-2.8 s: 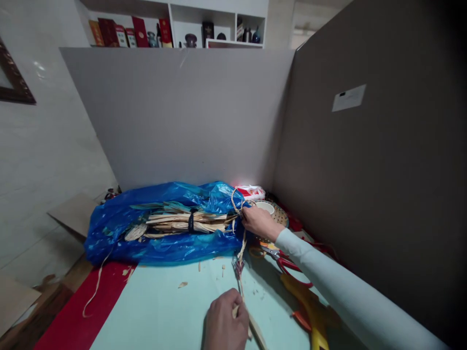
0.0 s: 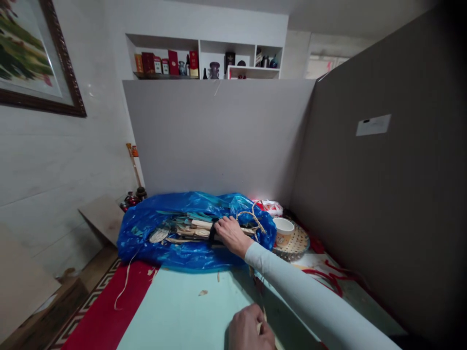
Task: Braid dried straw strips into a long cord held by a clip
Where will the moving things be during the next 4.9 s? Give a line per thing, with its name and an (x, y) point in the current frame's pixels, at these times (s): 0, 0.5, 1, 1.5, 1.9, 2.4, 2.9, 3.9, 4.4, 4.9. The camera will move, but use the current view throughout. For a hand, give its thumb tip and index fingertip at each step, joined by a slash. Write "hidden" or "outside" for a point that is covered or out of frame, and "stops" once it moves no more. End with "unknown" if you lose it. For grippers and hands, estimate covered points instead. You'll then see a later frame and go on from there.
braided straw cord: (255, 274) (252, 262) (257, 262) (253, 227) (257, 237) (259, 237) (257, 232) stops
pink binder clip: (258, 283) (257, 284) (262, 286) hidden hidden hidden hidden hidden hidden (294, 317)
dried corn husk, split into strips: hidden hidden (249, 187) (284, 315) (280, 331) (281, 329) (293, 324) (280, 327) (280, 328) (300, 282)
left hand: (256, 326)/(266, 329) (257, 325)/(266, 330) (259, 318)/(269, 329) (265, 323)/(266, 327) (278, 319)/(268, 332) (276, 320)/(264, 334) (270, 324)/(260, 295) (280, 316)/(273, 309) (281, 320)/(275, 309) (237, 287)/(240, 283)
right hand: (219, 230)/(218, 230) (229, 229)/(229, 223) (259, 196)/(253, 198) (285, 308)/(279, 299) (283, 319)/(279, 310) (283, 319)/(275, 316) (293, 310)/(279, 301) (282, 322)/(262, 306) (279, 325)/(261, 310) (340, 314)/(324, 308)

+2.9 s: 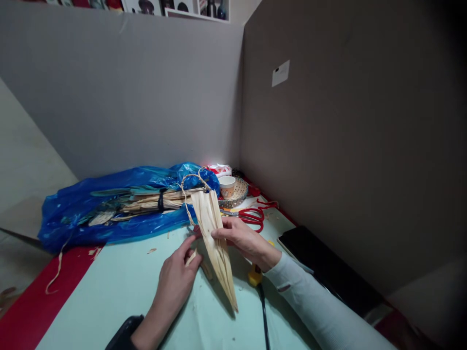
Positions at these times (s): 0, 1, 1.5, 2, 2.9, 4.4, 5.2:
dried corn husk, split into strips: (215, 245) (203, 249) (204, 250) (213, 212) (199, 247) (198, 250) (214, 231)
left hand: (203, 252)/(200, 237) (202, 242)/(203, 240) (204, 244)/(204, 241) (169, 234)/(168, 229) (201, 238)/(197, 240) unknown
right hand: (215, 236)/(207, 234) (202, 245)/(190, 240) (202, 248)/(190, 244) (226, 220)/(221, 222) (194, 254)/(190, 235) (199, 248)/(193, 241) (232, 257)/(218, 249)

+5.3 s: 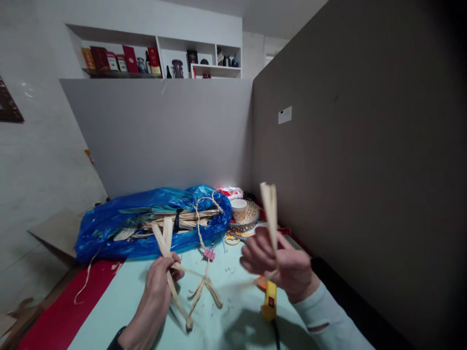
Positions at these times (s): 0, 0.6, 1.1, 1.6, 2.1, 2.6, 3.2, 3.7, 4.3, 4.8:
dried corn husk, split into strips: (168, 264) (207, 265) (206, 269) (206, 269) (207, 268) (203, 266) (182, 273) (201, 278) (200, 276) (199, 280)
left hand: (179, 257)/(178, 259) (219, 265)/(215, 264) (216, 265)/(209, 266) (217, 266)/(211, 266) (217, 267)/(212, 265) (207, 267)/(205, 260) (192, 258)/(189, 259) (219, 264)/(215, 260) (216, 265)/(214, 257) (217, 268)/(212, 263)
right hand: (278, 263)/(271, 260) (211, 262)/(211, 259) (219, 269)/(219, 263) (211, 269)/(215, 269) (213, 271)/(220, 275) (210, 273)/(215, 277) (257, 237)/(254, 242) (210, 267)/(215, 272) (213, 266)/(216, 272) (215, 265)/(220, 273)

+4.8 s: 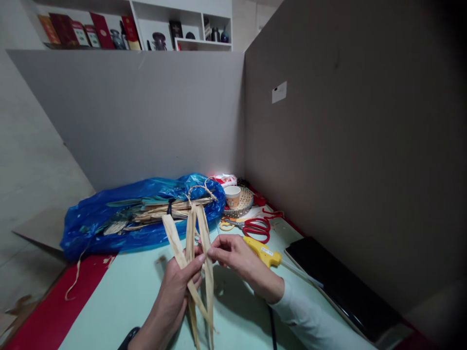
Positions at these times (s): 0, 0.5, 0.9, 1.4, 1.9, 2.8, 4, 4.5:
dried corn husk, split into strips: (192, 267) (195, 266) (192, 264) (190, 266) (196, 266) (198, 263) stops
right hand: (208, 252)/(214, 259) (209, 261)/(212, 266) (212, 258)/(220, 265) (210, 263)/(220, 275) (210, 246)/(213, 254) (208, 245)/(216, 248) (210, 242)/(215, 246) (205, 257)/(209, 254)

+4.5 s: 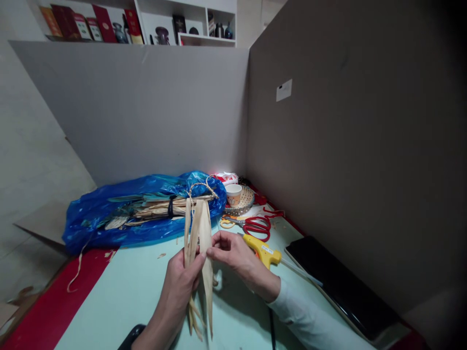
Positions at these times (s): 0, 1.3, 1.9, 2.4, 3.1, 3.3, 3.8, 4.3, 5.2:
braided straw cord: (190, 193) (190, 193) (190, 193) (190, 193) (193, 222) (192, 220) (195, 219) stops
dried corn husk, split into strips: (198, 258) (187, 253) hidden hidden (287, 234) stops
single narrow husk strip: hidden (302, 171) (309, 191) (286, 199) (206, 267) (209, 263) (213, 256) (211, 250) (214, 297)
left hand: (209, 250)/(207, 251) (203, 241)/(199, 246) unknown
right hand: (206, 253)/(210, 251) (296, 197)/(293, 183) (300, 183)/(298, 175) (290, 186)/(282, 186) (212, 268)/(212, 270) (214, 264)/(213, 267) (218, 260)/(216, 265) (220, 261)/(219, 266) (210, 257)/(212, 282)

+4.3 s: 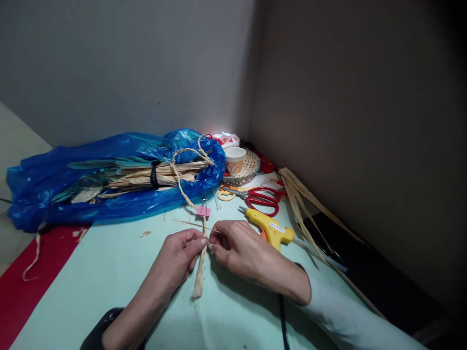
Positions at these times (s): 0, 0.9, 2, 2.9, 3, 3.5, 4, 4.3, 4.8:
single narrow husk strip: (207, 229) (211, 291) (203, 299) (196, 311) (197, 308) (181, 298) hidden hidden hidden
left hand: (212, 237)/(207, 249) (204, 235)/(208, 241) (207, 234)/(208, 242) (195, 240)/(199, 254) (196, 239)/(200, 251) (204, 233)/(209, 249) (203, 239)/(202, 247) (196, 242)/(200, 254) (206, 262)/(219, 255)
right hand: (218, 243)/(216, 248) (205, 243)/(208, 271) (210, 234)/(210, 238) (199, 235)/(206, 251) (199, 235)/(204, 250) (204, 231)/(205, 242) (202, 234)/(203, 248) (204, 236)/(202, 251) (200, 237)/(203, 248)

